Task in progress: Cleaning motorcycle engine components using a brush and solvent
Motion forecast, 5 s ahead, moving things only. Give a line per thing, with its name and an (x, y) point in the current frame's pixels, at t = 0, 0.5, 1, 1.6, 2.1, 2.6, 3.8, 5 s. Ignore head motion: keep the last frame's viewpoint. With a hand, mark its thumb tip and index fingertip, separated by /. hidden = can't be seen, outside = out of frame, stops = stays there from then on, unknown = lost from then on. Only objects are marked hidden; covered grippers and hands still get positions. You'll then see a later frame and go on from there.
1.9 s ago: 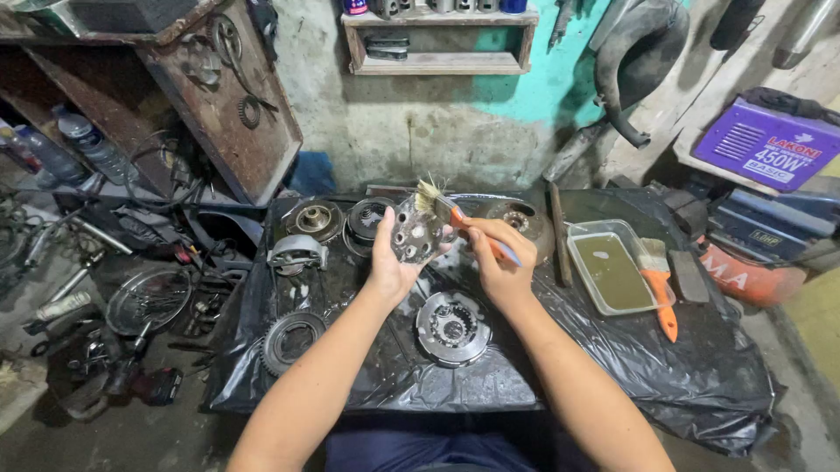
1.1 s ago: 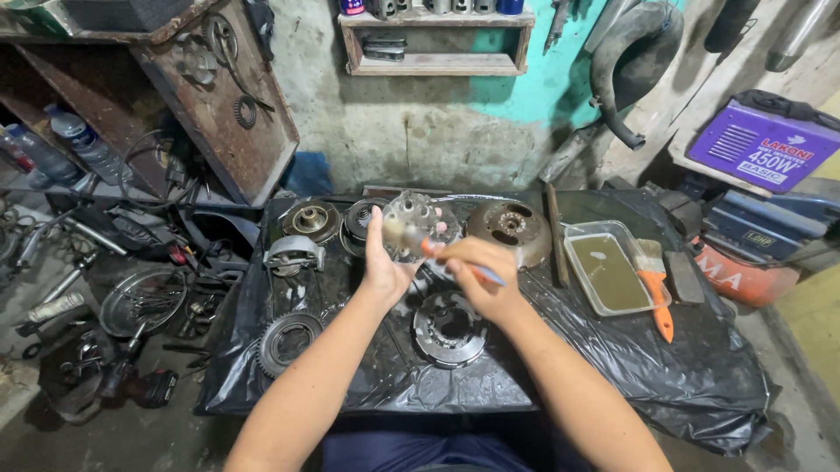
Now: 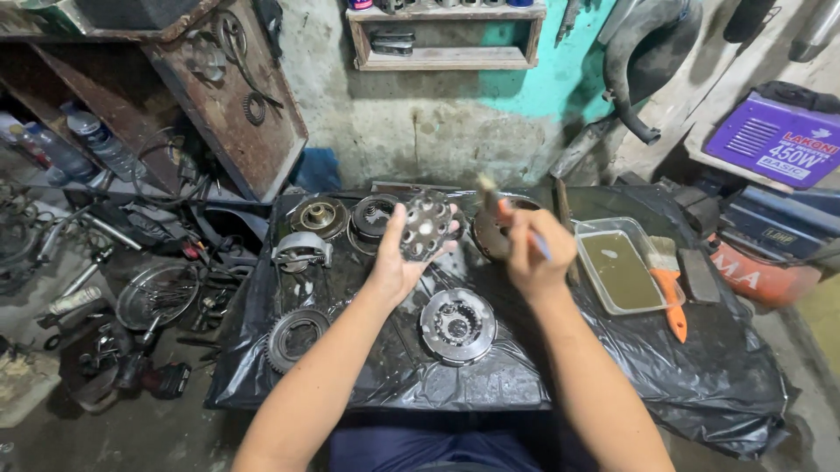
orange paintbrush with blue-tipped handle: (508, 212) (540, 203) (536, 206) (532, 208) (530, 211) (528, 212) (523, 216) (519, 220)
round silver clutch plate with holes: (425, 228) (472, 301) (466, 329) stops
left hand: (400, 202)/(434, 202) (479, 340)/(495, 271) (470, 373)/(497, 307) (463, 373)/(492, 311) (459, 365)/(488, 318) (459, 336)/(469, 319) (465, 370)/(488, 308) (490, 350)/(503, 306)
right hand: (519, 215)/(507, 222) (557, 194)/(544, 203) (554, 197)/(542, 208) (552, 197)/(539, 209) (547, 198)/(533, 210) (547, 197)/(533, 211) (544, 198)/(533, 214) (539, 199)/(527, 217)

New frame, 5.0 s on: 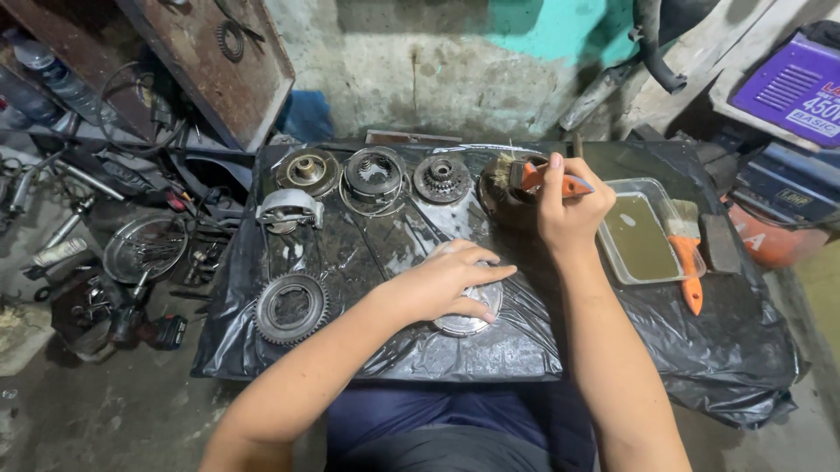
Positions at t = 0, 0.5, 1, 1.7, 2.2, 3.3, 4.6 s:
orange paintbrush with blue-tipped handle: (535, 178) (537, 176) (540, 176) (546, 178) (539, 177) (542, 182) (682, 204)
left hand: (495, 319)/(511, 272) (499, 309)/(507, 277) (495, 290)/(506, 280) (461, 317)/(468, 269) (472, 310)/(477, 277) (474, 333)/(476, 273) (483, 329)/(499, 282)
right hand: (560, 155)/(544, 175) (560, 152)/(544, 175) (563, 150)/(550, 171) (569, 155)/(556, 176) (562, 154)/(549, 176) (564, 152)/(543, 174) (713, 159)/(715, 192)

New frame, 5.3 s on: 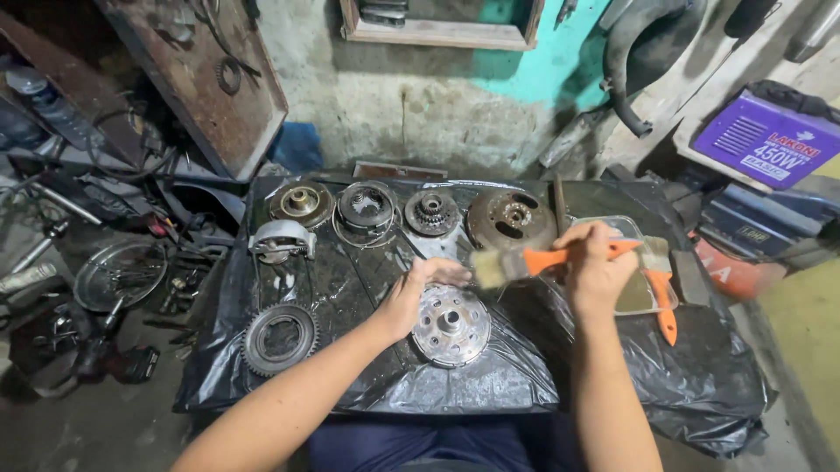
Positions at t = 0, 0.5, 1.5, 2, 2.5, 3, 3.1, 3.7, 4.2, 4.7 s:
orange paintbrush with blue-tipped handle: (549, 258) (524, 271) (541, 336) (540, 351) (523, 372) (492, 404) (478, 411) (498, 347) (445, 359) (460, 269)
left hand: (416, 258)/(464, 271) (437, 267)/(473, 279) (445, 271)/(475, 288) (452, 298)/(476, 292) (454, 298)/(479, 291) (443, 295)/(475, 290) (445, 289)/(474, 289) (439, 263)/(479, 290) (424, 254)/(478, 290) (388, 235)/(455, 251)
right hand: (599, 224)/(555, 245) (545, 231)/(540, 257) (586, 313)/(559, 326) (586, 345)/(559, 348) (550, 393)/(534, 374) (498, 445)/(497, 415) (481, 463)/(482, 424) (518, 366)/(511, 357) (455, 375)/(451, 366) (455, 243)/(464, 262)

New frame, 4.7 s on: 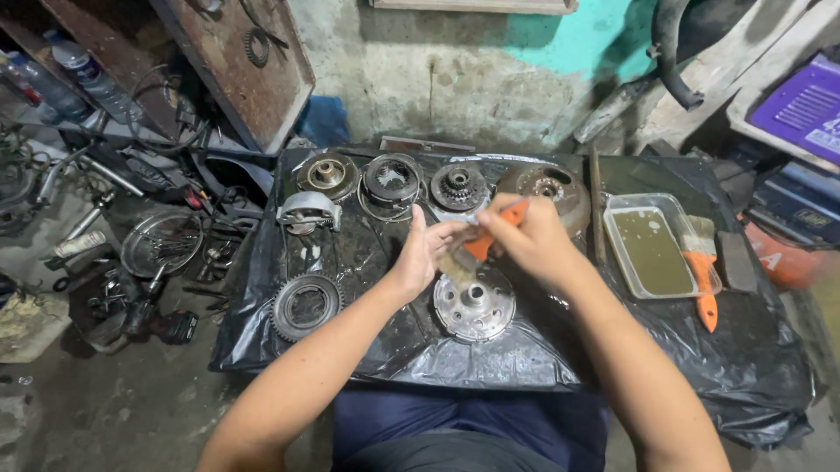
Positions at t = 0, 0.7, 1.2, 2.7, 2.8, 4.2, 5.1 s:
orange paintbrush with blue-tipped handle: (482, 241) (483, 221) (500, 210) (468, 224) (465, 225) (430, 332) (434, 365)
left hand: (409, 207)/(478, 224) (472, 238)/(473, 224) (450, 215)/(474, 217) (445, 216)/(461, 234) (440, 213)/(458, 235) (421, 204)/(472, 225) (436, 209)/(477, 231)
right hand: (477, 214)/(485, 234) (489, 209)/(488, 198) (513, 181)/(502, 181) (474, 209)/(466, 194) (468, 208)/(457, 202) (427, 362)/(426, 344) (419, 392)/(415, 378)

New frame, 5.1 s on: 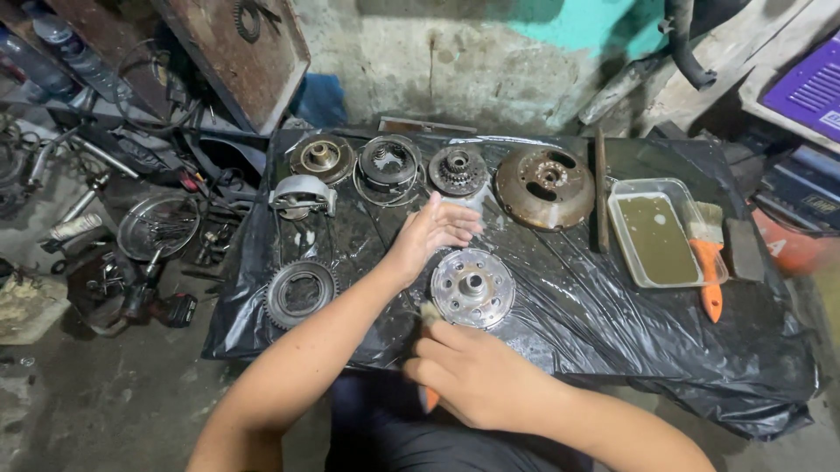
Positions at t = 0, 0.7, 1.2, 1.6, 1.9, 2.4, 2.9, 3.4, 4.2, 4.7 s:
orange paintbrush with blue-tipped handle: (430, 357) (502, 246) (533, 234) (557, 225) (558, 227) (532, 227) (564, 221) (571, 228) (567, 239) (564, 243)
left hand: (436, 194)/(478, 219) (444, 199)/(483, 220) (449, 200)/(485, 221) (462, 210)/(488, 224) (460, 211)/(484, 223) (456, 207)/(485, 222) (457, 219)/(503, 221) (496, 306)/(503, 284) (496, 303)/(495, 288) (501, 305)/(494, 285)
right hand: (415, 384)/(411, 370) (529, 241)/(524, 231) (561, 210)/(561, 202) (585, 208)/(581, 207) (591, 201)/(581, 190) (565, 201)/(560, 198) (605, 192)/(603, 194) (613, 196)/(610, 199) (608, 203)/(602, 204) (602, 211)/(599, 211)

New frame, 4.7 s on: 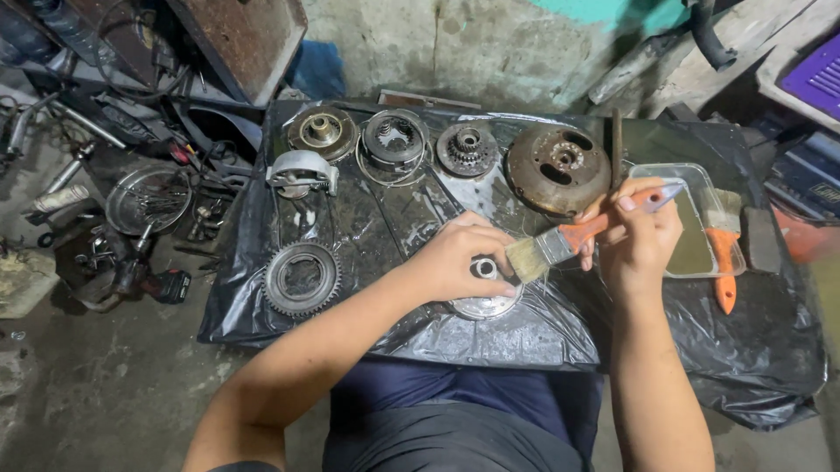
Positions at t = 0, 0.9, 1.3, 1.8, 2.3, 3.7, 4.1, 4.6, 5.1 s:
orange paintbrush with blue-tipped handle: (581, 232) (556, 232) (569, 225) (557, 231) (559, 216) (592, 211) (589, 214) (577, 239) (564, 239)
left hand: (512, 294)/(504, 273) (470, 202)/(517, 224) (467, 202)/(516, 208) (469, 205)/(514, 212) (468, 200)/(509, 203) (509, 285)/(506, 271) (506, 280)/(501, 273) (504, 279)/(496, 272) (497, 305)/(510, 192)
right hand: (625, 199)/(620, 199) (592, 197)/(586, 200) (609, 192)/(600, 195) (595, 200)/(588, 201) (583, 183)/(577, 184) (647, 179)/(634, 185) (641, 185)/(630, 189) (621, 202)/(608, 205) (601, 206)/(593, 211)

